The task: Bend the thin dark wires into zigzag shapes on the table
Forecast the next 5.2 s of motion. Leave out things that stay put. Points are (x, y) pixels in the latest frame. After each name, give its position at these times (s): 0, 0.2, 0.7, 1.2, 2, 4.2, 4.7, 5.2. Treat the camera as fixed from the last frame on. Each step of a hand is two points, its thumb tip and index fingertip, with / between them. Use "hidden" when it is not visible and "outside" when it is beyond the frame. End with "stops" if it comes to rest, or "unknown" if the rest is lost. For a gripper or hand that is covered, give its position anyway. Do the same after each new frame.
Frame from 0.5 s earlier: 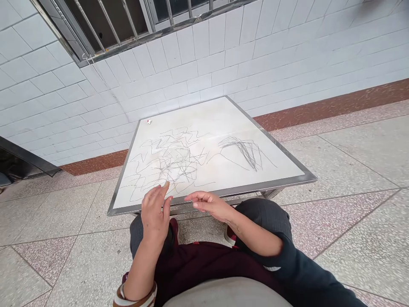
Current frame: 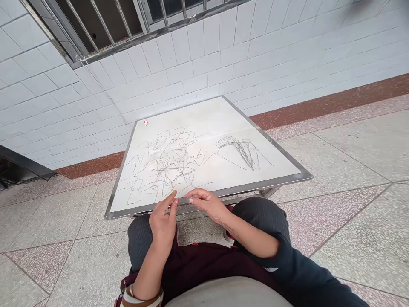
thin dark wire: (181, 200) (183, 197) (189, 194) (189, 195) (188, 177) hidden hidden hidden
left hand: (175, 202)/(175, 192) (177, 200)/(175, 190) (183, 203)/(183, 189) (182, 201)/(183, 188) (177, 173)/(182, 165) unknown
right hand: (190, 200)/(186, 197) (190, 197)/(188, 197) (193, 192)/(191, 192) (193, 192)/(192, 193) (202, 181)/(199, 185) (214, 167)/(211, 168) (221, 152)/(220, 154) (221, 151)/(219, 153)

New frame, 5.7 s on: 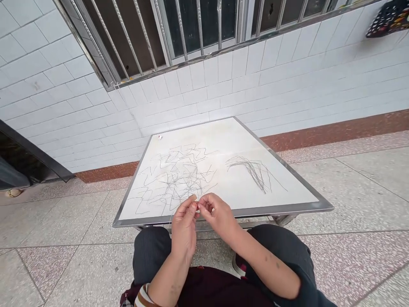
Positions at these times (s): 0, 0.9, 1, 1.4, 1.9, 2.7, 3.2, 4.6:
thin dark wire: (197, 204) (186, 230) (184, 231) (179, 234) (190, 234) (189, 231) (187, 226) (182, 222)
left hand: (196, 205)/(194, 199) (176, 218)/(176, 212) (176, 220)/(175, 215) (171, 221)/(172, 218) (182, 222)/(180, 217) (181, 221)/(182, 221) (181, 220)/(184, 217) (187, 221)/(186, 208)
right hand: (199, 206)/(200, 207) (186, 234)/(186, 227) (185, 232)/(184, 230) (184, 234)/(177, 234) (193, 232)/(186, 232) (194, 232)/(189, 232) (194, 232)/(191, 232) (189, 223)/(190, 226)

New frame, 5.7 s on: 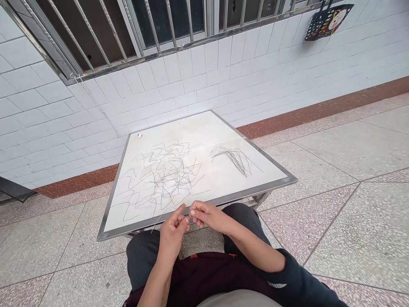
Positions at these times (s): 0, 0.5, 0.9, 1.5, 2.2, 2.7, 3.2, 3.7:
thin dark wire: (179, 216) (183, 219) (176, 223) (166, 222) (172, 221) (174, 221) (176, 224) (182, 195)
left hand: (189, 217)/(185, 205) (189, 223)/(185, 207) (182, 228)/(178, 210) (186, 235)/(190, 236) (163, 235)/(166, 223) (164, 238)/(168, 223) (162, 241)/(171, 230) (148, 236)/(153, 225)
right hand: (191, 212)/(193, 218) (193, 205)/(193, 209) (203, 194)/(201, 197) (176, 218)/(172, 217) (186, 217)/(179, 217) (186, 218)/(180, 219) (189, 218)/(182, 220) (201, 182)/(197, 180)

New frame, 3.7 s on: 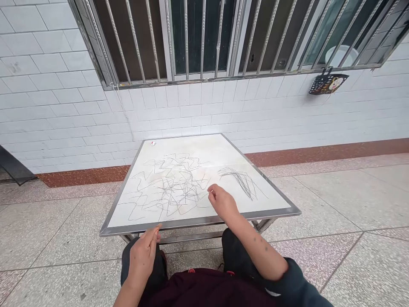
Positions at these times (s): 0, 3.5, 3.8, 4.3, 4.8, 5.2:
thin dark wire: hidden (237, 173) (236, 173) (229, 171) (234, 173) (228, 209)
right hand: (212, 195)/(208, 192) (240, 176)/(237, 176) (239, 176)/(236, 177) (231, 178)/(230, 176) (241, 172)/(235, 172) (224, 196)/(219, 197)

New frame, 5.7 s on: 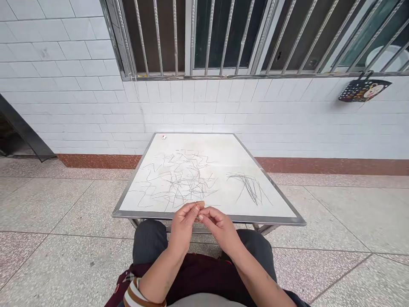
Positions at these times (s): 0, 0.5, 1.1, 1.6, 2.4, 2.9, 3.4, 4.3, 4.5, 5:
thin dark wire: (199, 214) (179, 215) (185, 218) (188, 223) (190, 227) (191, 222) (193, 216) (186, 226) (187, 226) (194, 220)
left hand: (199, 206)/(203, 204) (177, 206)/(178, 200) (182, 208)/(182, 199) (182, 210)/(181, 200) (185, 213)/(187, 205) (189, 219)/(192, 212) (181, 211)/(183, 203) (187, 217)/(187, 209) (187, 218)/(187, 209) (190, 219)/(188, 205)
right hand: (200, 217)/(198, 219) (182, 220)/(179, 221) (191, 222)/(186, 220) (191, 228)/(187, 224) (195, 230)/(189, 227) (196, 230)/(190, 237) (199, 216)/(199, 215) (189, 234)/(184, 233) (192, 232)/(185, 231) (197, 218)/(197, 220)

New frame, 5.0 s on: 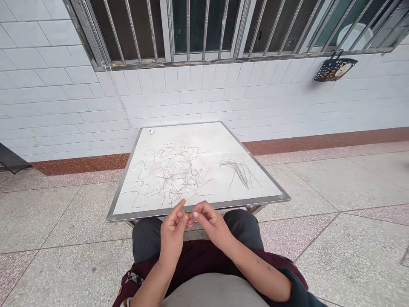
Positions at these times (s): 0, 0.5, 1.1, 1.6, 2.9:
left hand: (188, 215)/(184, 201) (192, 217)/(187, 200) (181, 209)/(181, 198) (177, 209)/(181, 197) (176, 210)/(180, 201)
right hand: (195, 213)/(195, 215) (192, 213)/(189, 213) (198, 211)/(196, 213) (199, 214)/(198, 215) (195, 234)/(195, 230)

